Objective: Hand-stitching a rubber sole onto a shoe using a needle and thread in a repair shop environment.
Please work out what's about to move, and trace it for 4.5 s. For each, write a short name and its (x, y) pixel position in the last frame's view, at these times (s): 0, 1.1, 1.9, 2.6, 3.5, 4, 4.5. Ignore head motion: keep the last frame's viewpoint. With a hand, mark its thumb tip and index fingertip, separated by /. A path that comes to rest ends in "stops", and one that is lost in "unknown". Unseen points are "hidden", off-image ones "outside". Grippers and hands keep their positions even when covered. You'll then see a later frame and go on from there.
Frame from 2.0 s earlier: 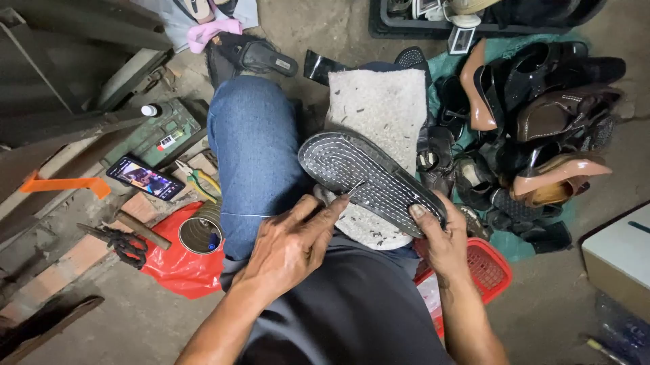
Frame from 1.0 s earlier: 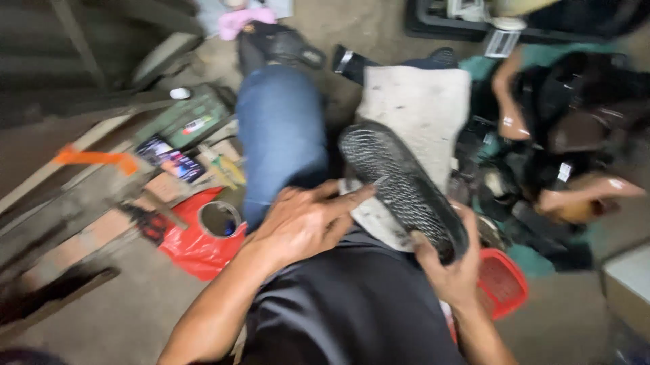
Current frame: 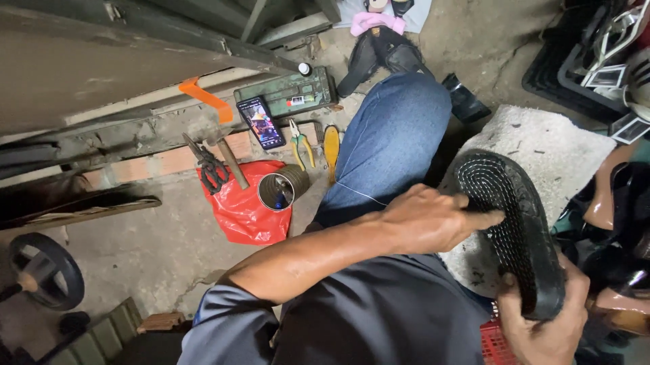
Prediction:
black rubber shoe sole with white stitching: (508, 231) (453, 224) (452, 226) (453, 227) (442, 230) (447, 227) (451, 228)
metal stitching needle: hidden hidden (485, 260) hidden (461, 236) (490, 266) hidden
white thread: (361, 194) (355, 189) (359, 188) (356, 189) (384, 215) (415, 199) (424, 223)
left hand: (468, 229)/(500, 213) (434, 211)/(426, 211) (428, 221)/(431, 215) (430, 221)/(433, 214) (368, 231)/(323, 217) (394, 223)/(398, 219) (409, 239)/(405, 241)
right hand: (511, 285)/(553, 254) (488, 234)/(514, 206) (501, 287)/(493, 273) (479, 242)/(484, 214) (469, 259)/(466, 236) (528, 321)/(518, 308) (427, 304)/(470, 236)

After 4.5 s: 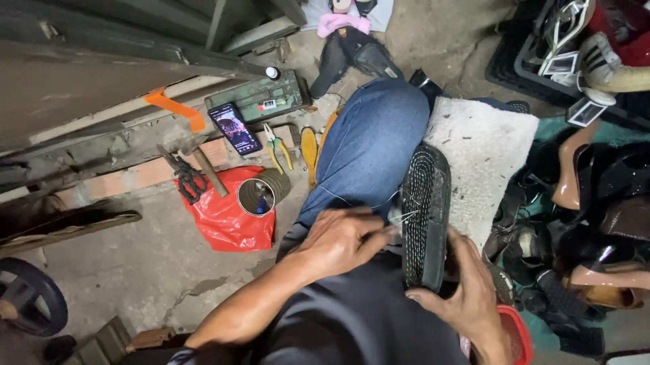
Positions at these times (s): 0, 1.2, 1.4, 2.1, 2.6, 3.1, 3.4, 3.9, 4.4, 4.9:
black rubber shoe sole with white stitching: (425, 220) (425, 221) (425, 221) (429, 223) (424, 227) (435, 224) (455, 222) (453, 224) (453, 225) (447, 232)
metal stitching needle: hidden hidden hidden (464, 258) hidden hidden hidden (454, 228) (456, 228) hidden
white thread: (398, 217) (357, 195) (390, 201) (346, 191) (345, 194) (345, 196) (434, 214) (399, 211) (399, 210) hidden
left hand: (384, 234)/(381, 236) (236, 165)/(227, 163) (374, 216)/(385, 192) (393, 241)/(422, 220) (392, 241)/(421, 223) (405, 240)/(434, 218) (406, 230)/(425, 209) (417, 245)/(445, 236) (416, 245)/(446, 238) (392, 236)/(429, 219)
right hand: (406, 295)/(443, 226) (505, 243)/(527, 235) (456, 234)/(460, 212) (505, 270)/(499, 274) (418, 316)/(446, 287) (433, 295)/(456, 266) (493, 257)/(487, 249) (501, 260)/(497, 257) (498, 261)/(496, 258) (446, 281)/(481, 249)

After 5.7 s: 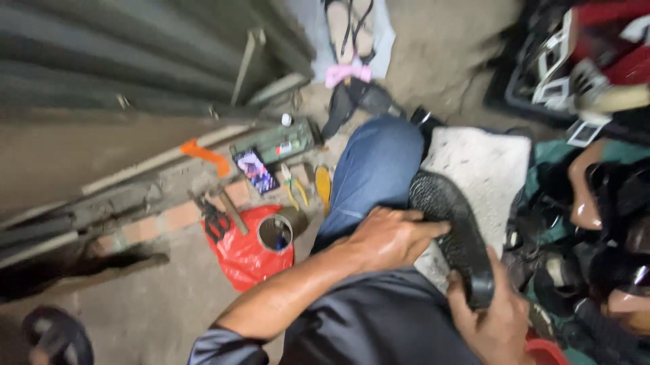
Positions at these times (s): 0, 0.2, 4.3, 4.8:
black rubber shoe sole with white stitching: (454, 236) (452, 249) (437, 242) (444, 237)
white thread: hidden hidden (411, 262) (438, 242)
left hand: (425, 237)/(444, 227) (414, 241)/(438, 234) (433, 286)/(409, 248) (413, 262)/(406, 253)
right hand: (457, 281)/(490, 250) (439, 310)/(478, 256) unknown

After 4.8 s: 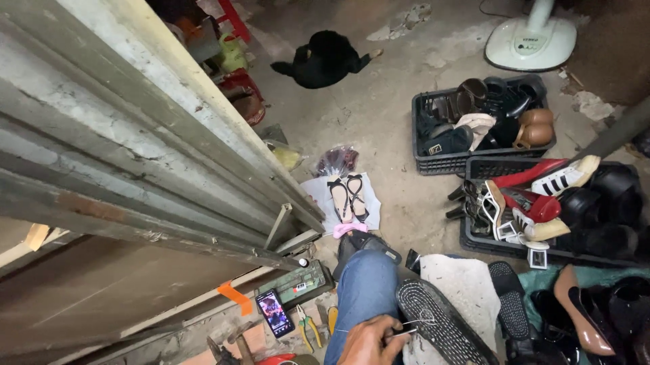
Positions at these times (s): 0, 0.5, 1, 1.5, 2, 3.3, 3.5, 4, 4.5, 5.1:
black rubber shoe sole with white stitching: (433, 327) (445, 332) (447, 313) (442, 308) (445, 305) (444, 299) (452, 303) (437, 303) (426, 302) (418, 304)
metal stitching needle: (405, 333) (405, 329) (400, 322) (434, 312) (434, 312) (263, 294) (300, 302) (415, 329) (417, 333) (412, 335)
white thread: (418, 320) (418, 320) (417, 305) (360, 306) (360, 305) (348, 302) (389, 291) (357, 296) (369, 305) (367, 296)
left hand: (404, 341)/(397, 335) (397, 339)/(394, 337) (400, 325)/(402, 319) (426, 304)/(424, 307) (431, 308)/(418, 316) (267, 305)/(261, 297) (343, 298)/(339, 284) (408, 328)/(418, 306) (410, 332)/(420, 305) (402, 327)/(406, 328)

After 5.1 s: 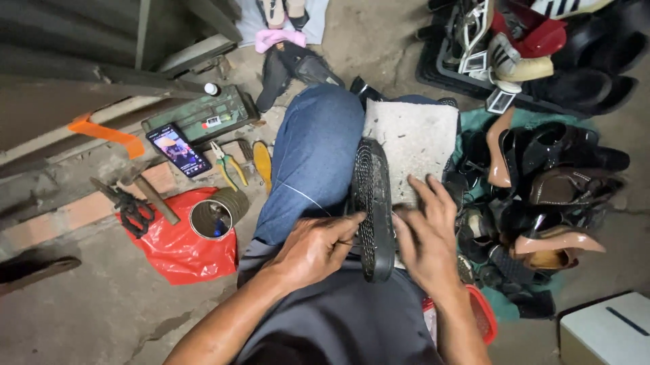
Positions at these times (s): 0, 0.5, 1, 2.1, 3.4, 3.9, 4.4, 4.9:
black rubber shoe sole with white stitching: (373, 209) (379, 208) (395, 204) (415, 210) (410, 214) (408, 216) (406, 223) (384, 217)
metal stitching needle: (359, 243) (353, 242) (380, 240) (392, 209) (413, 223) (410, 225) hidden hidden
white thread: (305, 197) (304, 197) (308, 200) (314, 207) (337, 214) (333, 216) hidden hidden
left hand: (348, 236)/(353, 238) (350, 243)/(370, 215) (381, 232)/(389, 228) (365, 231)/(387, 211) (384, 241)/(405, 234) (379, 241)/(403, 235) (361, 239)/(393, 218) (379, 248)/(397, 241)
right hand: (397, 219)/(397, 223) (377, 298)/(405, 216) (416, 284)/(418, 258) (452, 240)/(436, 260) (440, 245)/(435, 258) (433, 249)/(432, 257) (404, 266)/(426, 237) (374, 240)/(387, 218)

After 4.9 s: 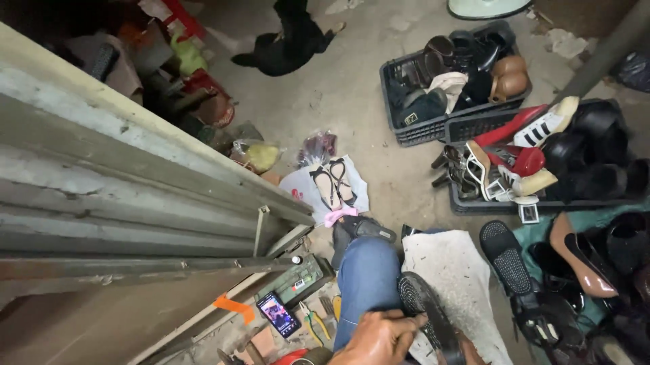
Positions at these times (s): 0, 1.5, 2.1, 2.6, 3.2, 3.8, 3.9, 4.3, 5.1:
black rubber shoe sole with white stitching: (431, 317) (404, 328) (405, 327) (404, 329) (408, 328) (395, 339) (395, 337) (400, 335) (392, 332)
white thread: hidden hidden hidden hidden hidden (428, 321) (417, 322) (423, 334) (415, 317)
left hand: (409, 333)/(424, 325) (388, 338)/(387, 338) (388, 338)/(389, 336) (391, 342)/(385, 342) (388, 337)/(390, 342) (376, 340)/(381, 337) (378, 333)/(383, 342) (383, 327)/(388, 341) (388, 331)/(384, 343)
right hand: (440, 353)/(447, 325) (438, 343)/(433, 333) (429, 343)/(422, 314) (443, 342)/(436, 315) (434, 354)/(425, 323) (447, 335)/(448, 312) (430, 332)/(428, 316) (442, 353)/(431, 351) (431, 329)/(419, 316)

